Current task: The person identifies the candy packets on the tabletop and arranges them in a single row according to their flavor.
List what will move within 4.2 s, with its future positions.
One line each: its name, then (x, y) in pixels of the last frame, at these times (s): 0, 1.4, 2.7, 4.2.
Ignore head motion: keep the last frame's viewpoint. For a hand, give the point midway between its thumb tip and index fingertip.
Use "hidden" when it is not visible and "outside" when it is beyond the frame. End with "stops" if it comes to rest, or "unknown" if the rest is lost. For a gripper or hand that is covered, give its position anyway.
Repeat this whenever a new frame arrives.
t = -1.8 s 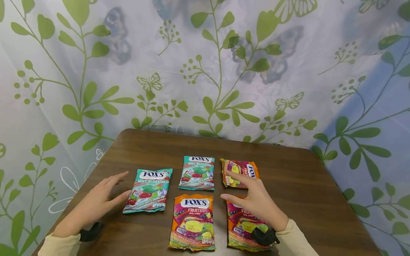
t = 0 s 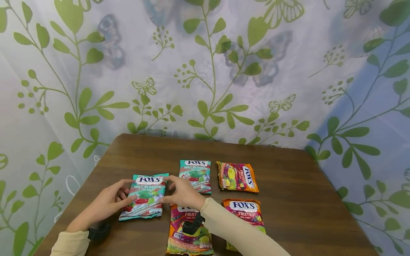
teal Fox's mint candy packet: (145, 196) (144, 196) (138, 175) (128, 152)
left hand: (139, 191) (139, 190) (132, 170) (119, 148)
right hand: (164, 191) (160, 191) (152, 174) (140, 153)

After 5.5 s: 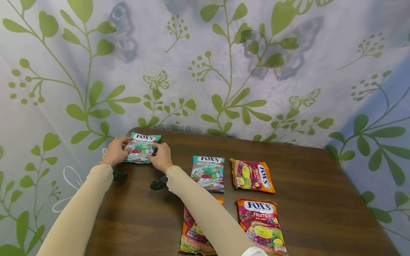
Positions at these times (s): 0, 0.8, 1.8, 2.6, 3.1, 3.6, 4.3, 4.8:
left hand: (133, 144) (142, 143) (173, 150) (186, 168) (194, 172) (196, 173) (199, 175) (199, 176)
right hand: (152, 151) (153, 150) (174, 167) (208, 174) (219, 172) (219, 174) stops

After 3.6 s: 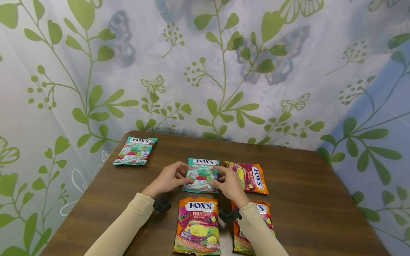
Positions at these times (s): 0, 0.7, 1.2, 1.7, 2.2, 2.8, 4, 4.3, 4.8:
teal Fox's mint candy packet: (202, 176) (202, 175) (202, 175) (202, 175) (200, 173) (188, 161) (171, 151) stops
left hand: (191, 175) (194, 177) (194, 177) (194, 176) (192, 174) (181, 161) (164, 149) stops
right hand: (214, 175) (213, 177) (213, 178) (213, 178) (211, 176) (200, 162) (182, 151) stops

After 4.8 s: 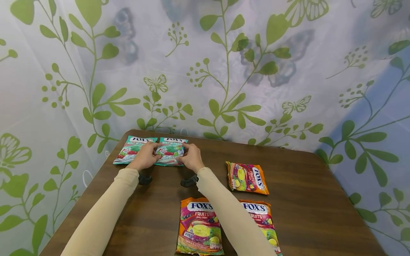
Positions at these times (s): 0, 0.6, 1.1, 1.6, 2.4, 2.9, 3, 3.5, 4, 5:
left hand: (164, 150) (165, 151) (165, 151) (166, 155) (177, 157) (183, 173) (184, 178) (184, 197) (187, 212) (193, 218)
right hand: (182, 151) (182, 152) (183, 152) (184, 153) (186, 162) (199, 176) (203, 179) (216, 201) (217, 217) (213, 221)

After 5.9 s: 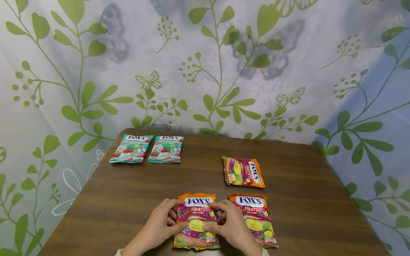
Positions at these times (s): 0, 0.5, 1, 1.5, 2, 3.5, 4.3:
orange Fox's fruits candy packet: (197, 221) (197, 221) (197, 221) (198, 219) (201, 208) (202, 163) (202, 152)
left hand: (190, 214) (190, 213) (190, 214) (191, 213) (193, 202) (195, 159) (196, 147)
right hand: (208, 217) (208, 217) (208, 218) (209, 216) (212, 205) (214, 161) (213, 150)

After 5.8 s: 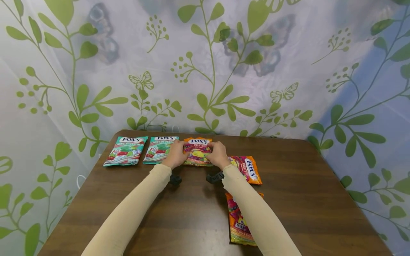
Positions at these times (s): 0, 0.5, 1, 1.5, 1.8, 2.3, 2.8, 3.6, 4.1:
left hand: (192, 149) (195, 148) (207, 146) (218, 153) (222, 157) (226, 165) (227, 168) (229, 171) (230, 171)
right hand: (210, 150) (210, 150) (216, 148) (230, 153) (240, 156) (256, 163) (259, 167) (258, 168) (255, 168)

